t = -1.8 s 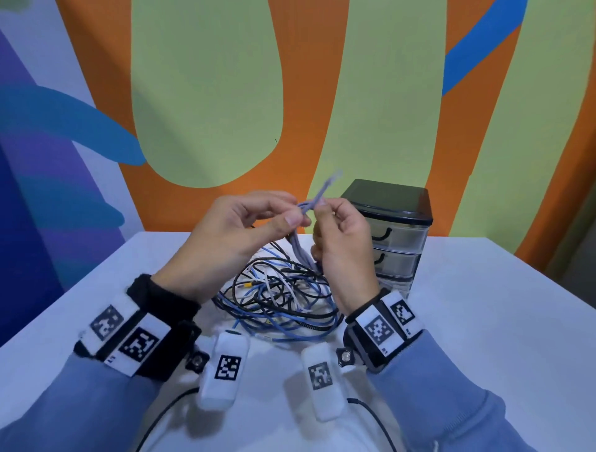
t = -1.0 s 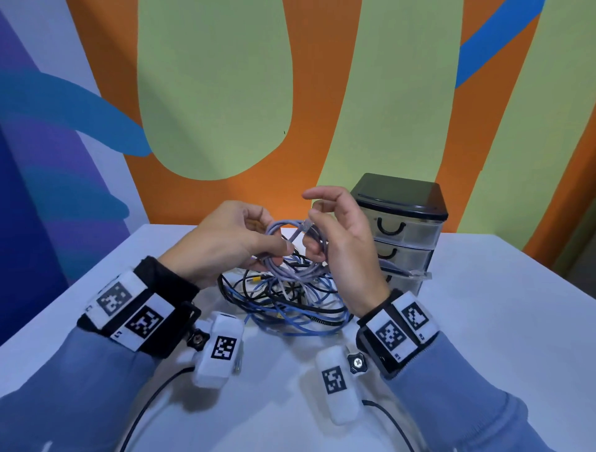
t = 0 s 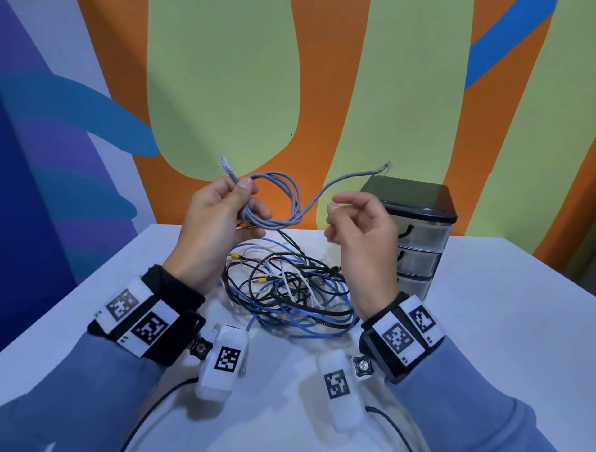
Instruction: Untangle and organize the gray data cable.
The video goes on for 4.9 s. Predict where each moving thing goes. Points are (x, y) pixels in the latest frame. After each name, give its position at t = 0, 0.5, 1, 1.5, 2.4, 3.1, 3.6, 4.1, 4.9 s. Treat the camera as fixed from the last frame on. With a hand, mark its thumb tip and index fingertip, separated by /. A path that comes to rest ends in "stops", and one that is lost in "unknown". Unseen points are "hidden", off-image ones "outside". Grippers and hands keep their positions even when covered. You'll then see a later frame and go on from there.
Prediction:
gray data cable: (273, 200) (282, 222) (272, 222) (295, 237) (302, 249) (281, 230) (291, 235) (303, 253) (270, 228)
left hand: (246, 179)/(258, 192) (264, 198)/(274, 212) (256, 191)/(266, 205) (281, 205)/(288, 215) (288, 214)/(299, 222) (269, 197)/(274, 213) (277, 200)/(285, 209) (293, 222)/(307, 219) (266, 204)/(267, 232)
right hand: (333, 205)/(335, 200) (360, 190)/(332, 179) (298, 228)/(297, 232) (306, 219)/(291, 219) (350, 203)/(358, 189) (304, 224)/(300, 200) (305, 222)/(284, 211) (315, 226)/(308, 212) (329, 198)/(318, 180)

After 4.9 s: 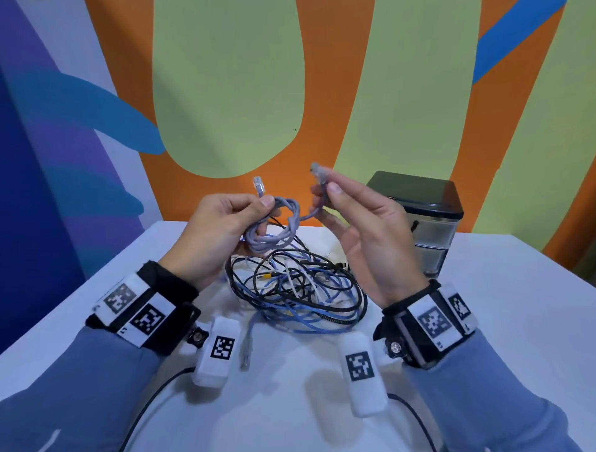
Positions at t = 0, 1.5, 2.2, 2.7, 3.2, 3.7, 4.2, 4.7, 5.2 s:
gray data cable: (274, 224) (297, 235) (299, 241) (309, 257) (283, 244) (287, 261) (290, 255) (289, 257) (306, 267)
left hand: (270, 200)/(271, 228) (286, 199)/(281, 196) (295, 211)/(294, 214) (311, 236)/(307, 239) (281, 220)/(278, 228) (284, 221)/(295, 219) (283, 237)/(294, 227) (291, 235)/(281, 235) (288, 241)/(291, 234)
right hand: (333, 194)/(321, 175) (315, 222)/(305, 206) (316, 217)/(300, 221) (334, 215)/(329, 222) (316, 212)/(297, 199) (293, 244)/(303, 244) (294, 237)/(307, 237) (298, 219)/(277, 224) (301, 229)/(298, 247)

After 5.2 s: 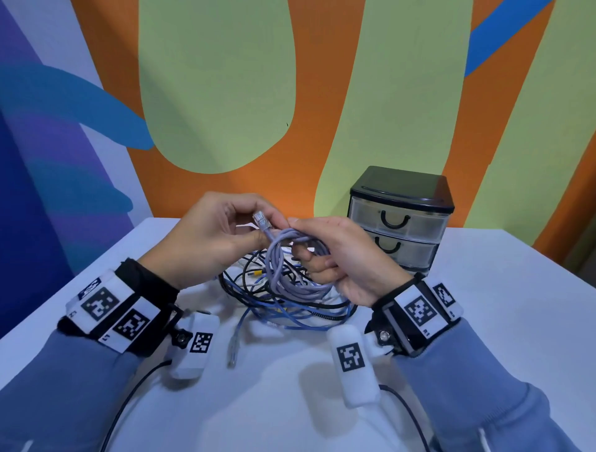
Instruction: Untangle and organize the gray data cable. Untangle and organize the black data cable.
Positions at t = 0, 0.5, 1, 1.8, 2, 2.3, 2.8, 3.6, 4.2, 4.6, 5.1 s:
gray data cable: (294, 263) (297, 249) (287, 254) (285, 239) (281, 234) (258, 205) (168, 228) (159, 234) stops
black braided cable with yellow plugs: (259, 279) (259, 279) (259, 279) (259, 279) (259, 279) (259, 279) (259, 279) (270, 217) (247, 225) (266, 189) (294, 196)
left hand: (278, 237)/(281, 229) (271, 223)/(282, 196) (288, 217)/(290, 239) (276, 237)/(278, 217) (267, 231)/(268, 215) (244, 204)/(240, 193) (154, 222)/(148, 222) (249, 215)/(241, 218) (264, 238)/(240, 248) (263, 205)/(256, 195) (269, 180)/(271, 191)
right hand: (291, 224)/(288, 242) (300, 208)/(290, 232) (302, 207)/(287, 227) (294, 228)/(288, 228) (290, 229)/(293, 221) (276, 241)/(289, 219) (286, 263)/(286, 252) (301, 225)/(300, 224) (304, 231)/(304, 202) (303, 214)/(297, 223) (294, 238)/(294, 220)

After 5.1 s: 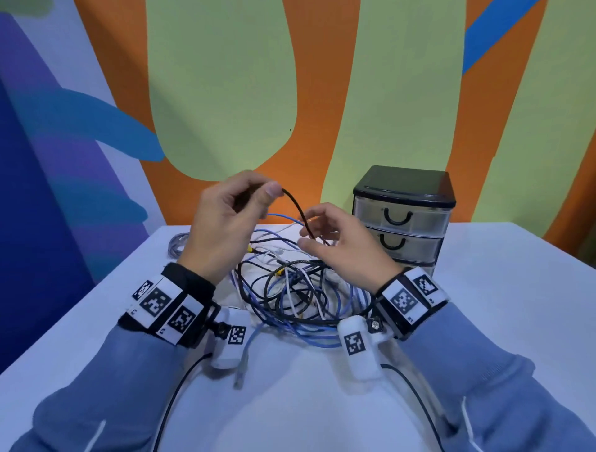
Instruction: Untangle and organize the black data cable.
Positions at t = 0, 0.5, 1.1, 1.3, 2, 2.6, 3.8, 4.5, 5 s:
black braided cable with yellow plugs: (289, 196) (239, 188) (168, 220) (201, 209) (284, 243) (258, 186) (259, 146) (232, 157) (260, 189)
tangle of blue, black and white cables: (298, 289) (293, 287) (290, 292) (297, 295) (291, 296) (290, 283) (297, 272) (287, 278) (288, 275)
left hand: (274, 184)/(277, 195) (179, 161)/(194, 176) (230, 214)/(249, 213) (277, 223)/(290, 232) (292, 222)/(290, 235) (206, 152)/(204, 171) (213, 199)/(212, 196) (204, 166)/(218, 193) (263, 190)/(273, 191)
right hand: (301, 239)/(300, 221) (312, 248)/(309, 234) (315, 245)/(308, 230) (311, 242)/(307, 225) (299, 237)/(290, 216) (322, 229)/(291, 225) (337, 184)/(338, 194) (307, 205)/(309, 186) (274, 239)/(267, 231)

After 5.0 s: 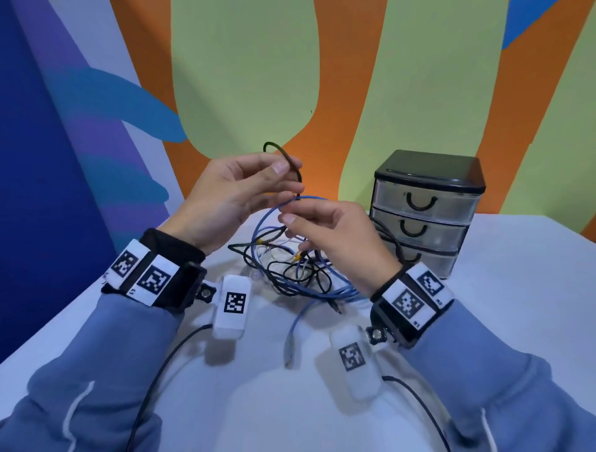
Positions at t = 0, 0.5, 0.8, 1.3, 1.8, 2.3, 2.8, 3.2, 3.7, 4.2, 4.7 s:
black braided cable with yellow plugs: (277, 149) (280, 174) (277, 155) (203, 170) (212, 178) (241, 185) (252, 178) (247, 174) (204, 176) (236, 260) (240, 226)
tangle of blue, black and white cables: (303, 256) (319, 239) (310, 239) (309, 242) (312, 249) (319, 241) (316, 240) (316, 243) (315, 251) (325, 255) (325, 257)
left hand: (281, 168)/(291, 170) (279, 195)/(280, 208) (273, 170)/(278, 185) (161, 139)/(177, 145) (180, 125)/(200, 144) (289, 194)/(284, 220) (299, 202)/(301, 198) (285, 182)/(284, 182) (201, 137)/(203, 146) (235, 185)/(235, 189) (216, 211)/(253, 180)
right hand: (290, 219)/(284, 211) (332, 179)/(341, 161) (288, 254)/(293, 213) (318, 245)/(296, 225) (300, 236)/(326, 246) (312, 213)/(325, 229) (317, 223)/(310, 215) (305, 230)/(309, 205) (313, 233)/(301, 217) (306, 213)/(318, 201) (315, 212)/(320, 217)

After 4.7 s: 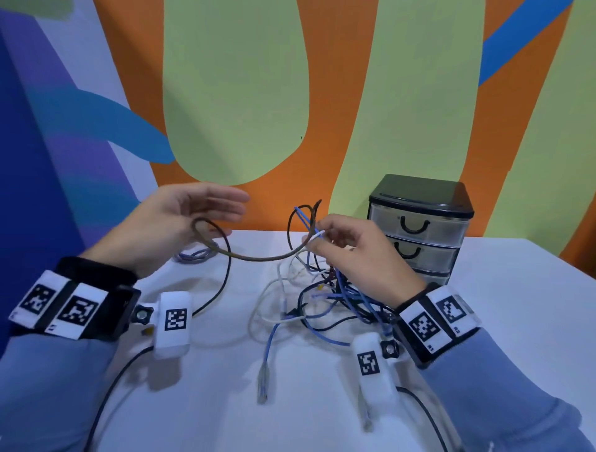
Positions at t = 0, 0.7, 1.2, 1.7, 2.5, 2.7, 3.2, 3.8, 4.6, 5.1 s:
black braided cable with yellow plugs: (228, 253) (259, 367) (265, 367) (276, 375) (179, 193) (160, 158) (308, 224) (316, 205) (311, 218) (325, 228)
tangle of blue, black and white cables: (317, 287) (308, 294) (320, 297) (317, 301) (314, 299) (314, 299) (305, 305) (322, 313) (310, 318) (310, 318)
left hand: (204, 238)/(243, 207) (291, 234)/(278, 246) (279, 255)/(290, 239) (307, 246)/(307, 231) unknown
right hand: (306, 241)/(311, 246) (272, 303)/(290, 293) (318, 248)/(311, 240) (326, 238)/(308, 226) (339, 247)/(319, 227) (335, 241)/(340, 224) (323, 243)/(324, 218) (347, 256)/(343, 231) (324, 253)/(322, 221) (341, 220)/(323, 218)

